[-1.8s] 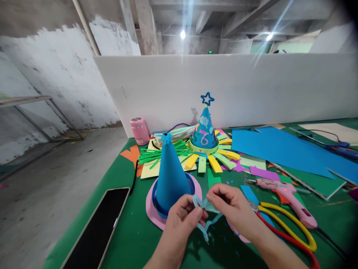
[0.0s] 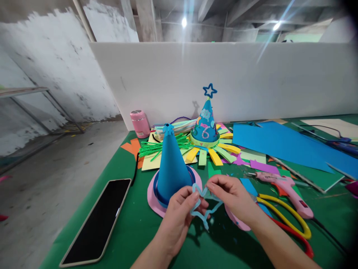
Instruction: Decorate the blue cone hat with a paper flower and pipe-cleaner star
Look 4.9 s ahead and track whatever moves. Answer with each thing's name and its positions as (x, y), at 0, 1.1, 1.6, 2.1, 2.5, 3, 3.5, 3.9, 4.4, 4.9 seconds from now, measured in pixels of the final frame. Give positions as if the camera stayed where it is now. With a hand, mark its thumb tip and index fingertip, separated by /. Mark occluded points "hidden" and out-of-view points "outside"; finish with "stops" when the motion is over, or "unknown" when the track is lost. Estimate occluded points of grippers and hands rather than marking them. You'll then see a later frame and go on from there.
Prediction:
light blue pipe-cleaner star: (205, 203) (192, 205) (193, 204) (194, 208) (192, 210) (192, 207) (191, 208) (195, 203) (198, 185) (198, 184)
left hand: (201, 193)/(203, 198) (198, 191)/(196, 199) (197, 189)/(196, 199) (198, 189)/(197, 200) (199, 192)/(197, 204) (194, 188)/(193, 197) (200, 192)/(196, 200) (197, 190)/(198, 193) (202, 193)/(204, 198) (201, 193)/(204, 200)
right hand: (207, 185)/(208, 194) (204, 202)/(201, 205) (204, 201)/(202, 207) (202, 204)/(202, 210) (201, 206)/(202, 217) (209, 188)/(201, 186) (203, 196)/(201, 197) (205, 192)/(205, 193) (208, 185)/(209, 194) (204, 184)/(208, 198)

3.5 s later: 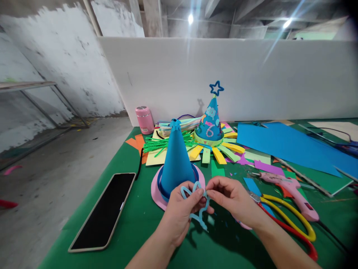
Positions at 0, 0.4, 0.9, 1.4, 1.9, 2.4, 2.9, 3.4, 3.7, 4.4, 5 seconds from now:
light blue pipe-cleaner star: (196, 203) (200, 198) (203, 181) (203, 180) (213, 191) (208, 193) (203, 181) (208, 184) (212, 185) (206, 194) (200, 195)
left hand: (205, 188)/(201, 195) (202, 185)/(203, 189) (207, 189)/(209, 194) (206, 189)/(208, 196) (217, 203)/(221, 209) (218, 202)/(220, 222) (210, 190)/(215, 200) (203, 186)/(203, 195) (206, 187)/(204, 198) (201, 182)/(206, 187) (199, 181)/(201, 191)
right hand: (208, 192)/(206, 192) (210, 188)/(210, 189) (213, 181)/(214, 190) (210, 180)/(213, 194) (210, 183)/(211, 191) (198, 191)/(203, 197) (210, 178)/(209, 186) (214, 193)/(212, 196) (213, 202)/(209, 209) (212, 212)/(212, 223) (208, 208)/(215, 218)

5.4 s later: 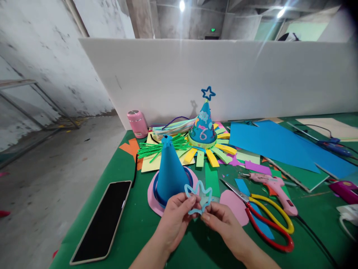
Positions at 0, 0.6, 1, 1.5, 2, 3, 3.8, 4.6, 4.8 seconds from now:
light blue pipe-cleaner star: (199, 199) (204, 205) (205, 201) (204, 201) (204, 200) (201, 201) (206, 207) stops
left hand: (196, 197)/(200, 201) (201, 201)/(204, 205) (200, 203)/(204, 208) (202, 203)/(201, 219) (199, 200)/(199, 216) (196, 196)/(197, 203) (204, 203)/(203, 215) (197, 198)/(200, 205) (197, 197)/(200, 202)
right hand: (202, 214)/(205, 224) (199, 195)/(201, 203) (200, 190)/(204, 198) (198, 195)/(203, 204) (199, 194)/(201, 203) (200, 189)/(203, 201) (198, 195)/(201, 205) (198, 190)/(197, 193) (207, 180)/(200, 179)

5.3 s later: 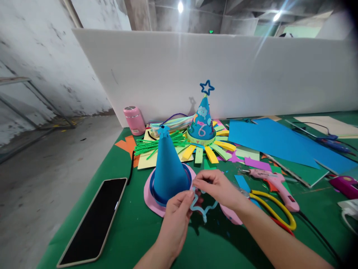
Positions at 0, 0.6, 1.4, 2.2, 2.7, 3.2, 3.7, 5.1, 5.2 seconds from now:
light blue pipe-cleaner star: (204, 200) (203, 190) (196, 205) (194, 205) (196, 205) (193, 202) (196, 197) (197, 190) (201, 185)
left hand: (193, 191)/(199, 195) (196, 192)/(200, 197) (200, 187)/(198, 195) (202, 193)/(199, 201) (203, 193)/(200, 201) (200, 190)/(198, 199) (199, 191)/(199, 196) (204, 196)/(207, 203) (200, 192)/(208, 201)
right hand: (194, 182)/(197, 191) (215, 176)/(210, 183) (204, 190)/(208, 204) (203, 197)/(204, 209) (206, 194)/(207, 205) (204, 195)/(204, 205) (206, 195)/(209, 204) (207, 193)/(211, 202) (210, 188)/(214, 197)

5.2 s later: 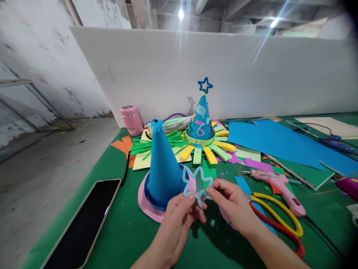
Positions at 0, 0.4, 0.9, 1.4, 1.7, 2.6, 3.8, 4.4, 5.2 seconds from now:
light blue pipe-cleaner star: (197, 185) (196, 186) (195, 187) (197, 185) (197, 185) (191, 192) (198, 195) (194, 193) (201, 207)
left hand: (196, 193)/(204, 203) (203, 197)/(204, 204) (202, 198)/(205, 206) (205, 199)/(205, 205) (203, 197)/(204, 204) (201, 197)/(202, 206) (210, 205)/(209, 210) (201, 199)/(202, 211) (212, 220)/(208, 230)
right hand: (208, 189)/(212, 199) (207, 192)/(209, 200) (208, 192)/(211, 202) (208, 191)/(210, 200) (208, 191)/(208, 200) (203, 197)/(206, 203) (211, 187)/(215, 199) (207, 206)/(203, 202) (216, 225)/(214, 228)

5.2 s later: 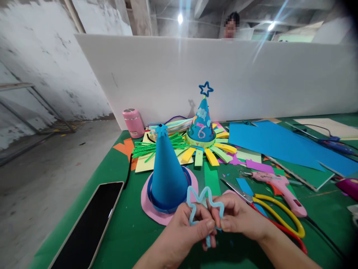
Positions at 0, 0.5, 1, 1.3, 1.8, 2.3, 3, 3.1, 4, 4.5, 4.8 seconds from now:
light blue pipe-cleaner star: (204, 208) (203, 205) (196, 203) (196, 206) (199, 205) (199, 210) (206, 195) (206, 197) (210, 203) stops
left hand: (216, 221)/(212, 232) (214, 216)/(210, 227) (214, 212)/(212, 225) (215, 219)/(214, 232) (212, 218)/(209, 227) (215, 225)/(209, 233) (201, 196)/(205, 200) (201, 195)/(206, 204) (205, 202)/(204, 219) (205, 204)/(204, 220) (204, 202)/(203, 217)
right hand: (219, 226)/(217, 229) (219, 218)/(216, 220) (211, 205)/(212, 207) (212, 210)/(212, 210) (212, 199)/(208, 196) (215, 208)/(210, 205) (221, 195)/(219, 191) (221, 195)/(218, 192) (197, 194)/(202, 204) (198, 197)/(203, 206) (199, 193)/(202, 201)

